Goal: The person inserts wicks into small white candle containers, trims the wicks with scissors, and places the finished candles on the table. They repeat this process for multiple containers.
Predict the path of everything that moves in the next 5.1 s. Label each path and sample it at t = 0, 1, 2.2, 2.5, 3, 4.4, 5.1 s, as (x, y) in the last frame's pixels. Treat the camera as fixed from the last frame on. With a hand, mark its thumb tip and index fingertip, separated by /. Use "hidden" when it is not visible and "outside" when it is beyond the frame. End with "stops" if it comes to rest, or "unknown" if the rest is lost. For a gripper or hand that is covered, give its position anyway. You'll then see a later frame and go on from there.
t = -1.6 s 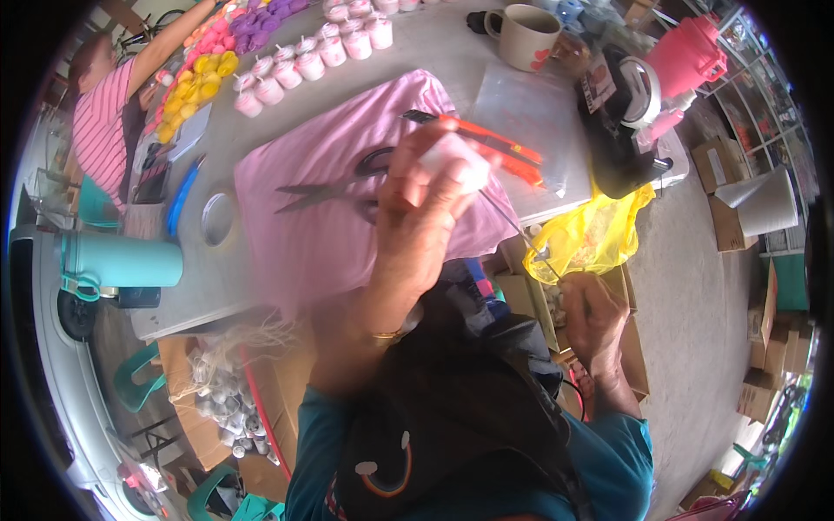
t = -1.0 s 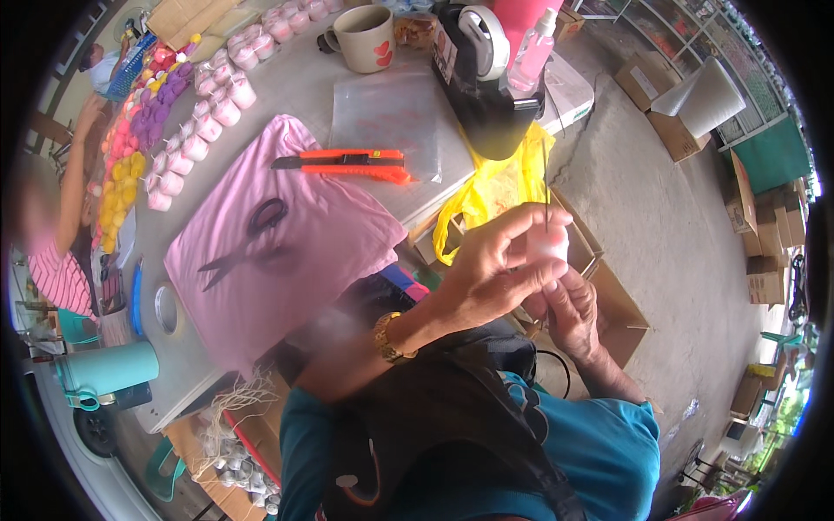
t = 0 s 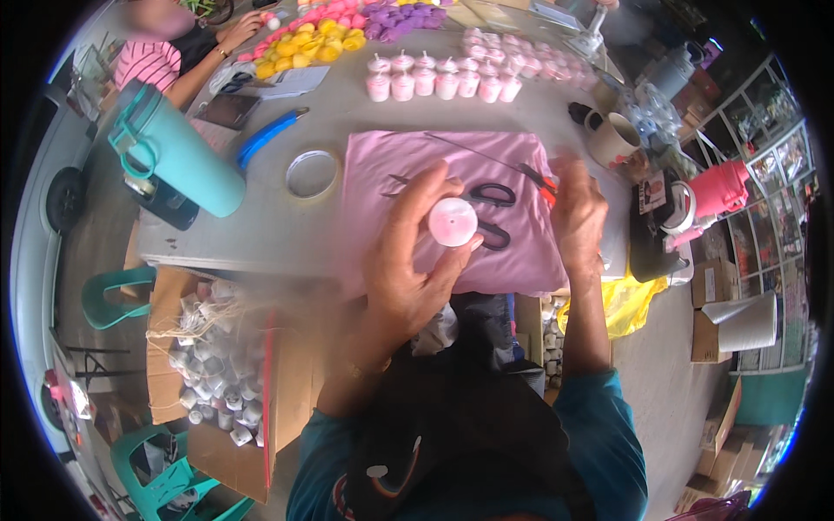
small white and pink candle: (452, 221) (452, 210) (445, 222) (443, 216) (437, 226) (418, 259) (411, 260)
short white wick: hidden (481, 231) (471, 236) (472, 229) (461, 227) (461, 239) (457, 236)
left hand: (469, 241)/(430, 163) (408, 204)/(443, 173) (440, 234)/(457, 204) (452, 233)/(465, 203) (433, 241)/(452, 198) (451, 241)/(453, 226) (447, 240)/(447, 223)
right hand: (567, 173)/(562, 157) (483, 237)/(494, 228) (472, 244)/(478, 237) (475, 238)/(480, 227) (463, 238)/(471, 225) (462, 236)/(472, 230) (461, 235)/(464, 233)

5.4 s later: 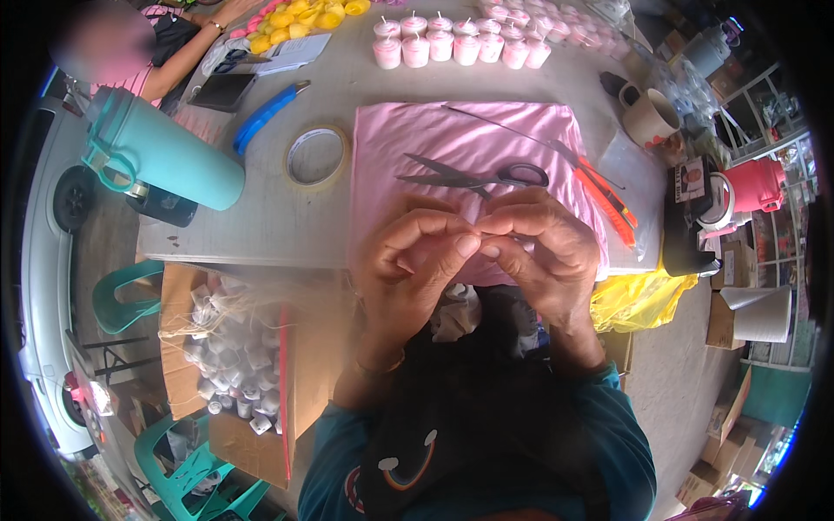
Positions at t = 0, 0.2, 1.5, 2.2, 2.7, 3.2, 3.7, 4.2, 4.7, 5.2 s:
small white and pink candle: (424, 255) (439, 258) (434, 238) (435, 236) (431, 238) (435, 237) (431, 232) stops
short white wick: (481, 236) (478, 234) (460, 241) (460, 237) (461, 243) (465, 243) (460, 236) stops
left hand: (472, 241)/(466, 229) (462, 238)/(468, 236) (424, 265)/(441, 202) (430, 261)/(446, 210) (411, 245)/(434, 203) (428, 243)/(441, 207) (427, 236)/(438, 201) (419, 237)/(435, 203) (432, 238)/(435, 205) (437, 240)/(429, 197)
right hand: (478, 248)/(488, 226) (480, 250)/(491, 233) (466, 240)/(473, 226) (466, 239)/(470, 228) (472, 244)/(472, 227) (467, 244)/(477, 229) (461, 246)/(472, 227) (462, 241)/(472, 228) (461, 239)/(469, 222) (475, 237)/(481, 223)

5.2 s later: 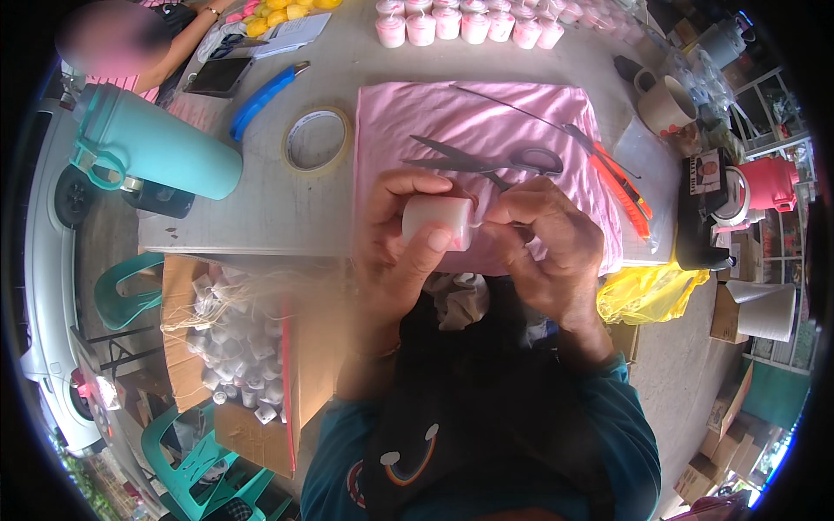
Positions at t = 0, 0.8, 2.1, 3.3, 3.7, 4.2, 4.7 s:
small white and pink candle: (438, 221) (440, 222) (438, 223) (454, 228) (430, 229) (433, 236) (406, 226)
black-handled scissors: (485, 165) (485, 165) (485, 165) (485, 165) (485, 165) (489, 168) (534, 185)
short white wick: (476, 225) (475, 224) (478, 226) (494, 233) (466, 223) (434, 212) (395, 196)
left hand: (447, 231)/(438, 183) (456, 235)/(441, 185) (461, 238)/(432, 175) (484, 245)/(424, 142) (466, 244)/(408, 146) (465, 251)/(445, 215) (429, 217)/(425, 198)
right hand: (487, 227)/(494, 212) (477, 227)/(481, 214) (486, 232)/(493, 213) (481, 243)/(489, 227) (558, 174)/(562, 155) (505, 170)/(497, 146) (530, 189)/(525, 162)

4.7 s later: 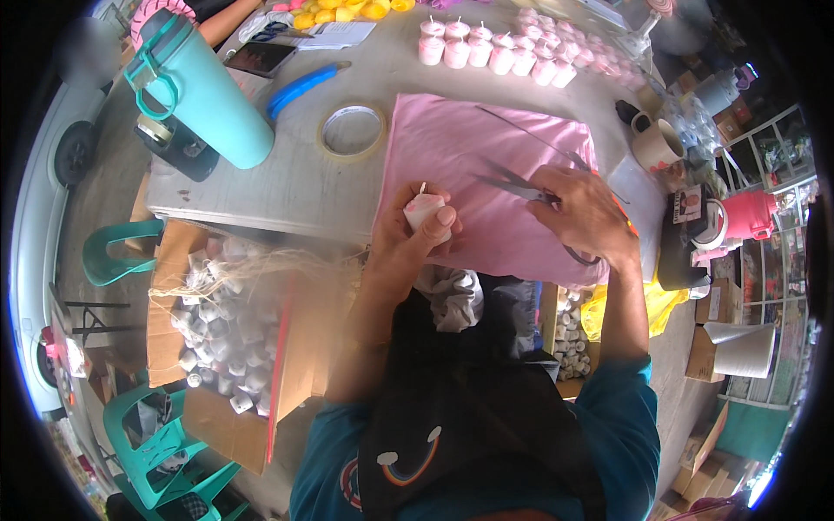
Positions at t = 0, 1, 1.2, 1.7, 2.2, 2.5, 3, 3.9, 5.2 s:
small white and pink candle: (427, 216) (461, 243) (462, 243) (464, 230) (474, 218) (458, 226) (462, 225) (466, 217) (453, 214)
black-handled scissors: (542, 194) (503, 248) (511, 251) (506, 226) (508, 207) (506, 233) (493, 217) (489, 200) (450, 184)
short white wick: (422, 189) (461, 224) (463, 223) hidden hidden hidden hidden hidden hidden
left hand: (452, 209)/(446, 195) (485, 262)/(477, 223) (485, 265)/(474, 226) (452, 209)/(477, 201) (463, 227)/(474, 196) (448, 235)/(458, 189) (448, 255)/(473, 193) (468, 235)/(476, 188) (464, 233)/(438, 189)
right hand: (535, 202)/(533, 179) (498, 257)/(468, 215) (510, 254)/(472, 218) (501, 237)/(482, 199) (500, 222)/(487, 180) (517, 229)/(478, 200) (497, 229)/(478, 195) (504, 217)/(490, 180) (476, 208)/(460, 181)

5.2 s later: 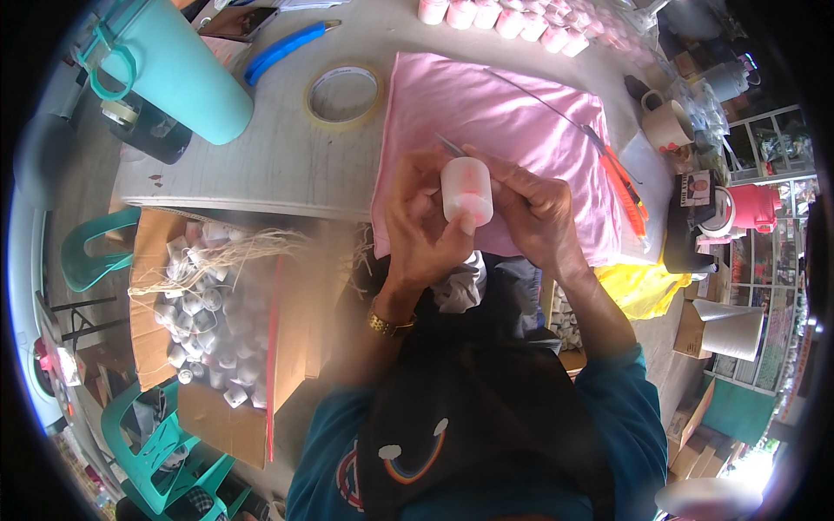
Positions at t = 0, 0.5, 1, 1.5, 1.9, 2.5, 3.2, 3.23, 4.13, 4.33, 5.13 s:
small white and pink candle: (467, 190) (467, 185) (470, 187) (427, 181) (464, 192) (509, 194) (521, 187) (521, 184) (534, 171) (537, 175) (531, 168)
black-handled scissors: (465, 156) (457, 147) (448, 139) (560, 173) (591, 140) (639, 179) (771, 273) (774, 294) (765, 270) (729, 201) (769, 276)
left hand: (481, 213)/(447, 161) (471, 204)/(468, 153) (478, 206)/(471, 153) (472, 197)/(443, 156) (502, 197)/(476, 174) (528, 191)/(516, 174) (542, 202)/(532, 169) (543, 203)/(533, 167) (558, 192)/(552, 162) (549, 193)/(545, 166) (537, 150)/(534, 139)
right hand: (488, 182)/(471, 152) (491, 182)/(475, 150) (491, 179)/(475, 147) (532, 176)/(526, 141) (573, 133)/(575, 135) (620, 171)/(603, 161) (685, 217)/(658, 182) (715, 241)/(686, 194) (736, 215)/(695, 180) (700, 178)/(670, 159) (784, 272)/(753, 212)

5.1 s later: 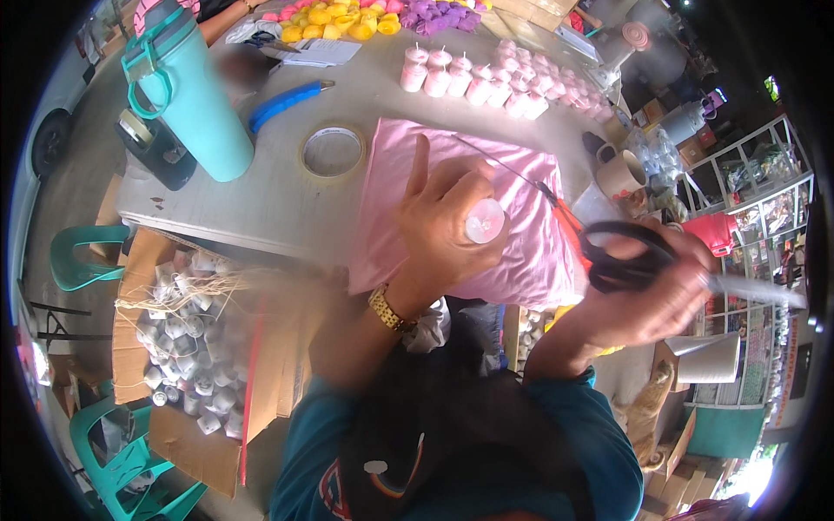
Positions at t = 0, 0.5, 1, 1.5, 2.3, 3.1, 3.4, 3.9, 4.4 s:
small white and pink candle: (483, 220) (487, 213) (481, 219) (480, 228) (480, 237) (481, 241) (484, 243) (487, 225) hidden
black-handled scissors: (697, 279) (613, 230) (596, 216) (693, 291) (633, 222) (583, 215) (587, 227) (634, 227) (539, 207)
left hand: (489, 205)/(486, 196) (498, 208)/(495, 176) (495, 220)/(483, 197) (492, 229)/(479, 217) (488, 234)/(477, 226) (501, 234)/(486, 220) (489, 232)/(482, 227) (509, 234)/(501, 208) (465, 234)/(471, 199)
right hand: (711, 271)/(676, 230) (590, 217)/(577, 193) (573, 206)/(560, 192) (668, 264)/(628, 224) (618, 192)/(603, 184) (559, 219)/(542, 209) (577, 239)/(590, 217) (629, 219)/(601, 211) (524, 209)/(518, 203)

